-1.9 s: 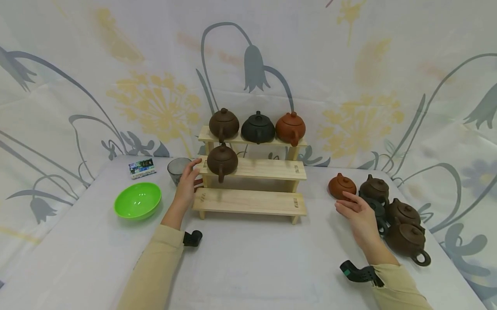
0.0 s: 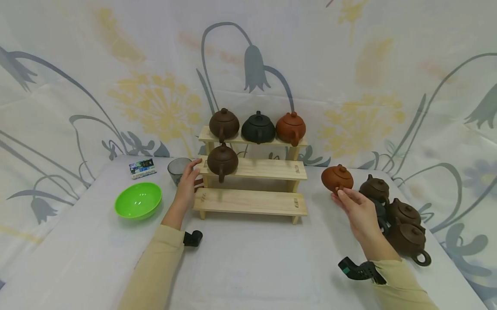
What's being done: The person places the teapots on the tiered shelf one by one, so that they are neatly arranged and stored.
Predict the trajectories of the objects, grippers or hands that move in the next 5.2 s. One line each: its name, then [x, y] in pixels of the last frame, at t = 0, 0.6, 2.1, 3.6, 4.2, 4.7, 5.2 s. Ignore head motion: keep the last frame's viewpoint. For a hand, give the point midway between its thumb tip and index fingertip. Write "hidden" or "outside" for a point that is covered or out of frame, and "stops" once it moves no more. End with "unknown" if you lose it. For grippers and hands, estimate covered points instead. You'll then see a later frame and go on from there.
small red-orange clay teapot: [337, 178] [308, 174] [255, 162] stops
right hand: [337, 189] [312, 189] [257, 178] [322, 196] [354, 208] [371, 218] [383, 226]

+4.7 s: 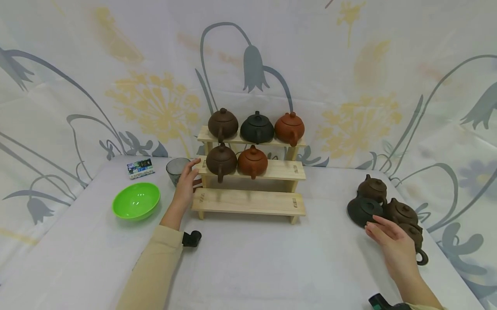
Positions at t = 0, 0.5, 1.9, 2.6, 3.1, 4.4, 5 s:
dark green-black clay teapot: [364, 210] [364, 210] [353, 210] [330, 188] [307, 177] [286, 165] [286, 165]
right hand: [369, 218] [381, 226] [355, 222] [337, 207] [315, 195] [293, 183] [325, 195]

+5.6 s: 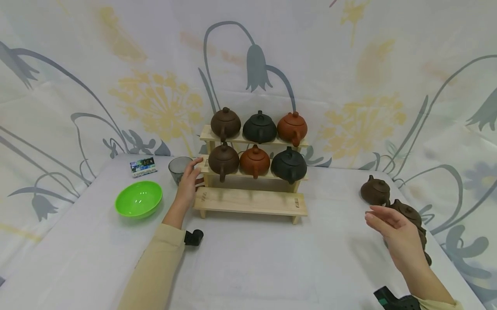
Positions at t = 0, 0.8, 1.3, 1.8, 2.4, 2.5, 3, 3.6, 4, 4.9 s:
round brown clay teapot: [421, 238] [421, 238] [421, 238] [405, 241] [366, 227] [357, 225] [320, 215] [278, 209] [254, 204] [221, 196]
right hand: [369, 211] [414, 234] [424, 252] [405, 259] [369, 244] [361, 242] [326, 235] [287, 229] [262, 224] [224, 214]

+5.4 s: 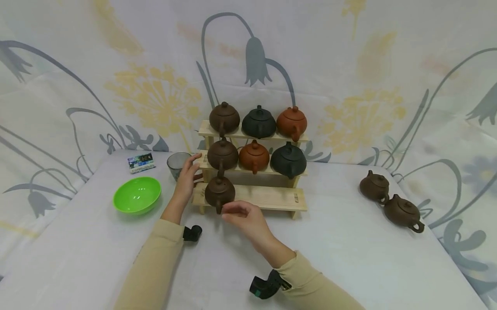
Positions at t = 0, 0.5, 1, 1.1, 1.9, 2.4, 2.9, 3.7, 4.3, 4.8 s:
right hand: [226, 211] [261, 206] [291, 205] [297, 206] [351, 206] [383, 212] [408, 219] [418, 224] [408, 221] [405, 220]

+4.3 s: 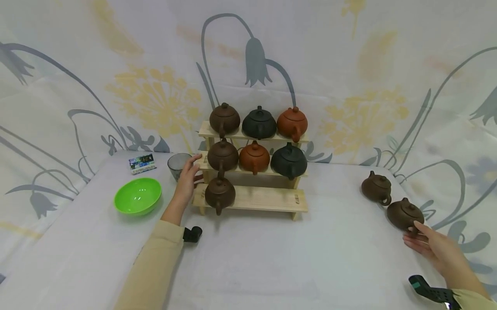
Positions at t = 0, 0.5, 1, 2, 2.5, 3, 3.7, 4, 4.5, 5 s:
wide brown clay teapot: [405, 214] [403, 215] [381, 207] [322, 205] [293, 205] [272, 200] [254, 194] stops
right hand: [410, 222] [408, 222] [388, 219] [333, 220] [305, 218] [280, 214] [255, 208] [252, 208] [272, 212] [304, 213]

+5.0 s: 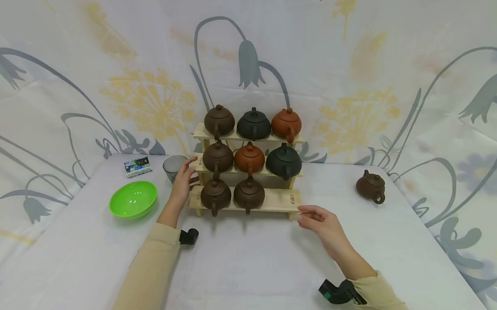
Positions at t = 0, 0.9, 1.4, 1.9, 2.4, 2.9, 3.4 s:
small brown clay teapot: [370, 186] [370, 186] [370, 186] [370, 186] [361, 189] [343, 192] hidden
right hand: [299, 212] [351, 206] [377, 201] [376, 201] [362, 203] [345, 210] unknown

